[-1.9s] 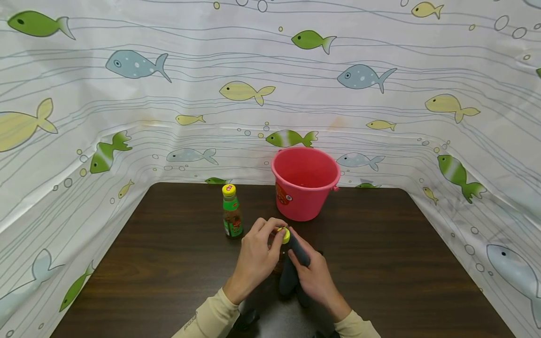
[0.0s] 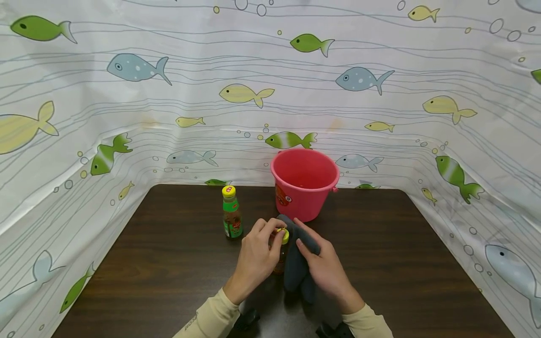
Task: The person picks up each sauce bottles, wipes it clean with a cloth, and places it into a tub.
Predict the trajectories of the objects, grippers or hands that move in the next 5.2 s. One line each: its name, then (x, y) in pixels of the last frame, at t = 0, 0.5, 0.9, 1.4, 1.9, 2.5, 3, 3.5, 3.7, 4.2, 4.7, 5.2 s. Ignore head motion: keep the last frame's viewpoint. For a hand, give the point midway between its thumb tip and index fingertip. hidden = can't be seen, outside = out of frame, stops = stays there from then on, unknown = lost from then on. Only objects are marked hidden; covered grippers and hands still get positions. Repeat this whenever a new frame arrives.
dark gray cloth: (298, 260) (303, 256) (303, 261) (299, 266) (293, 269) (294, 277) (297, 284) (296, 285) (296, 281) (299, 262) (305, 250) (305, 258)
right hand: (288, 230) (299, 225) (297, 229) (289, 233) (282, 234) (287, 243) (287, 253) (292, 256) (288, 250) (293, 231) (306, 221) (302, 227)

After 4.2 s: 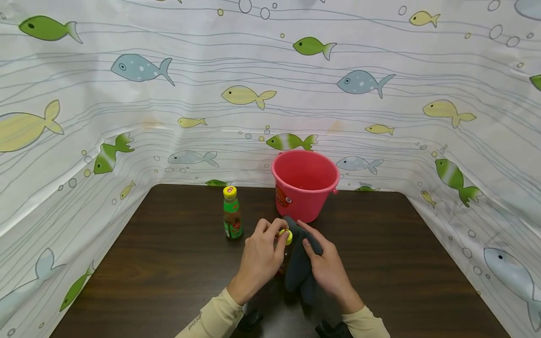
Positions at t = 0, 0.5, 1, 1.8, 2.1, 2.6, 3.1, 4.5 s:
dark gray cloth: (299, 262) (306, 251) (306, 259) (298, 264) (293, 266) (292, 273) (293, 278) (303, 250)
right hand: (293, 232) (306, 222) (303, 228) (291, 231) (283, 233) (283, 243) (285, 252) (299, 229)

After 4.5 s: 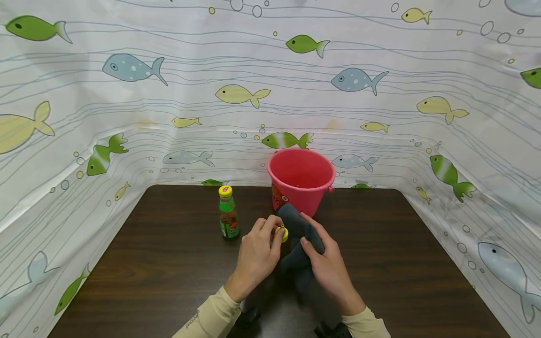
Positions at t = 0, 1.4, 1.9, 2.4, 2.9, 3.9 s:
dark gray cloth: (298, 249) (293, 261) (288, 265) (288, 273) (289, 277) (289, 268)
right hand: (294, 228) (286, 235) (278, 235) (282, 244) (286, 253) (284, 242)

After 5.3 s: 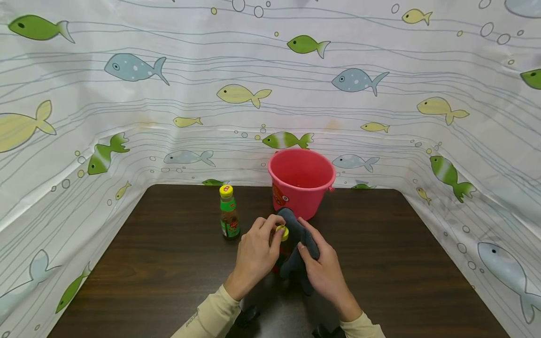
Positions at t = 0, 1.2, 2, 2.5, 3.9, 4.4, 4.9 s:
dark gray cloth: (297, 253) (287, 261) (285, 267) (288, 275) (293, 255) (303, 242) (298, 248)
right hand: (292, 232) (278, 233) (279, 239) (283, 248) (289, 230) (303, 223) (299, 228)

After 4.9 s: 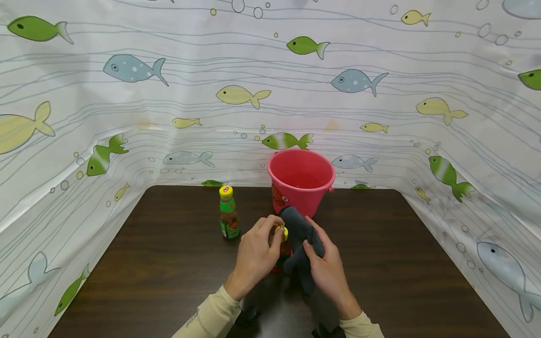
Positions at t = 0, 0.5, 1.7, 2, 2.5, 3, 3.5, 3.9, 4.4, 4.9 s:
dark gray cloth: (298, 249) (296, 251) (285, 264) (286, 269) (289, 275) (289, 275) (291, 262) (298, 244) stops
right hand: (299, 228) (295, 231) (278, 236) (282, 241) (286, 252) (286, 252) (286, 237) (296, 224) stops

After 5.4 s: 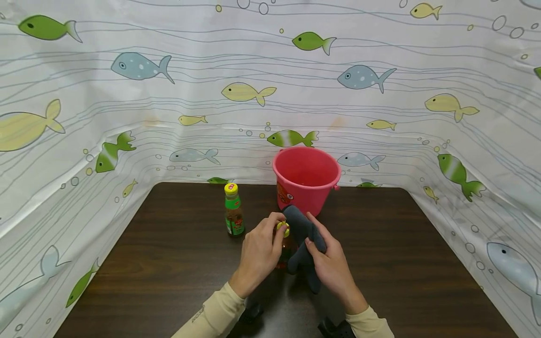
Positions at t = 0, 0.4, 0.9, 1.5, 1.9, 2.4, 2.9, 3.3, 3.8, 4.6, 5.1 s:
dark gray cloth: (303, 247) (297, 254) (289, 259) (289, 264) (290, 271) (292, 272) (292, 269) (293, 262) (300, 241) (306, 239) (306, 243)
right hand: (299, 227) (291, 231) (282, 233) (284, 237) (287, 244) (290, 253) (286, 246) (288, 235) (296, 223) (305, 221) (305, 224)

